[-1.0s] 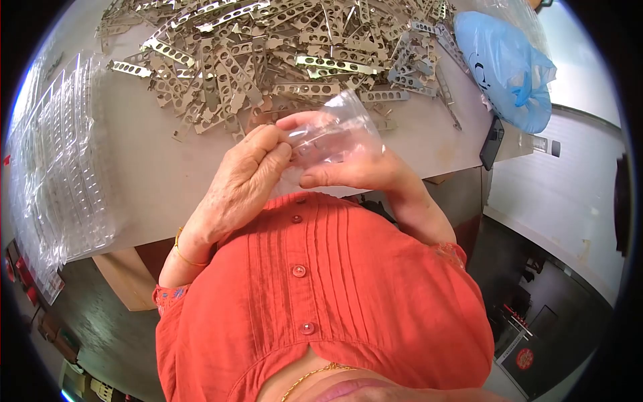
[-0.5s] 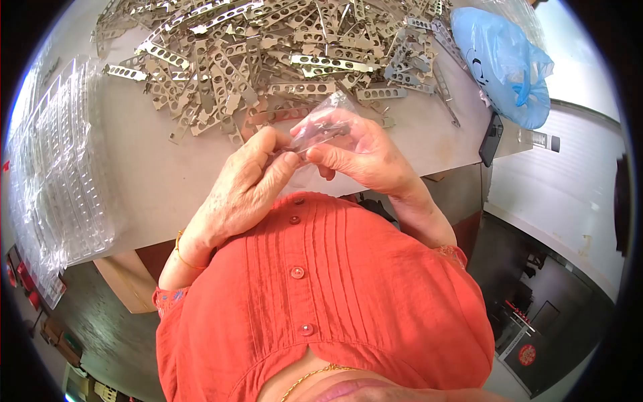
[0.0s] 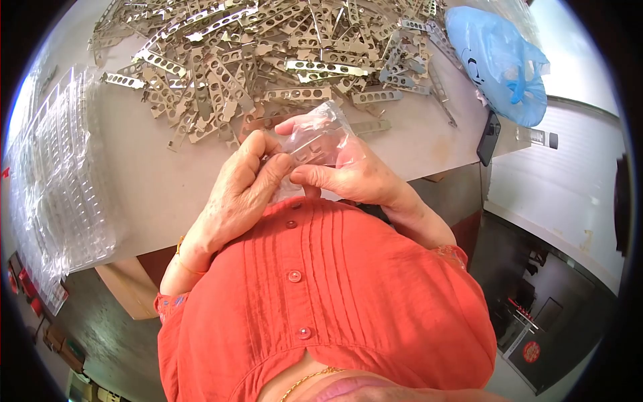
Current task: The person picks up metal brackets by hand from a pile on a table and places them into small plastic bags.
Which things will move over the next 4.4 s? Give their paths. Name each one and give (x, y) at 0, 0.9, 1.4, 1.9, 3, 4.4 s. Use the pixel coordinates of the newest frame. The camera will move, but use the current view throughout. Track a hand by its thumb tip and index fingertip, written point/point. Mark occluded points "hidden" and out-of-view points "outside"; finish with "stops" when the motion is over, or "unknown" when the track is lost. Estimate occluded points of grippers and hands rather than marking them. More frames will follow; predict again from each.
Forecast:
metal bracket in small clear plastic bag: (313, 144) (312, 144) (314, 139) (314, 139) (306, 136) (299, 139)
left hand: (286, 159)/(281, 162) (291, 158)/(288, 166) (291, 157)/(290, 159) (291, 160)/(287, 159) (278, 154)/(287, 154) (266, 149)/(263, 140)
right hand: (296, 175)/(284, 135) (323, 152)/(309, 139) (317, 150)/(303, 137) (319, 148)/(311, 145) (345, 114)/(332, 115) (342, 123)/(330, 121)

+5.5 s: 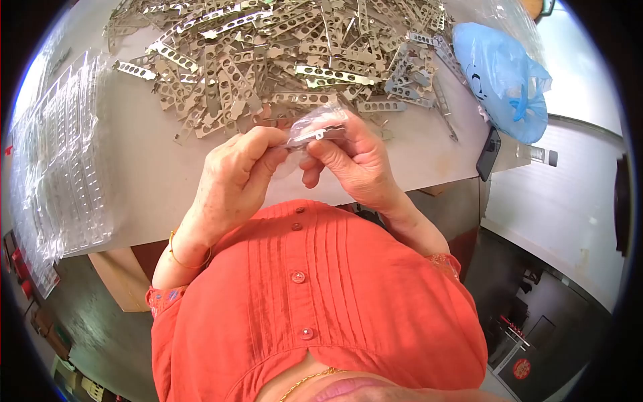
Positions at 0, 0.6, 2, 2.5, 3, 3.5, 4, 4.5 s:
metal bracket in small clear plastic bag: (313, 132) (303, 144) (34, 132) (35, 131) (29, 150) hidden hidden hidden
left hand: (283, 155)/(285, 140) (283, 162)/(280, 152) (42, 132)/(44, 131) (46, 129)/(47, 128) (43, 147)/(45, 143) (86, 137)/(68, 129) (214, 198)/(190, 174) (217, 197)/(195, 172)
right hand: (316, 146)/(312, 132) (307, 152)/(301, 142) (324, 179)/(324, 170) (331, 192)/(329, 181) (376, 203)/(351, 195) (376, 200)/(357, 192) (378, 205)/(353, 185) (382, 205)/(355, 189)

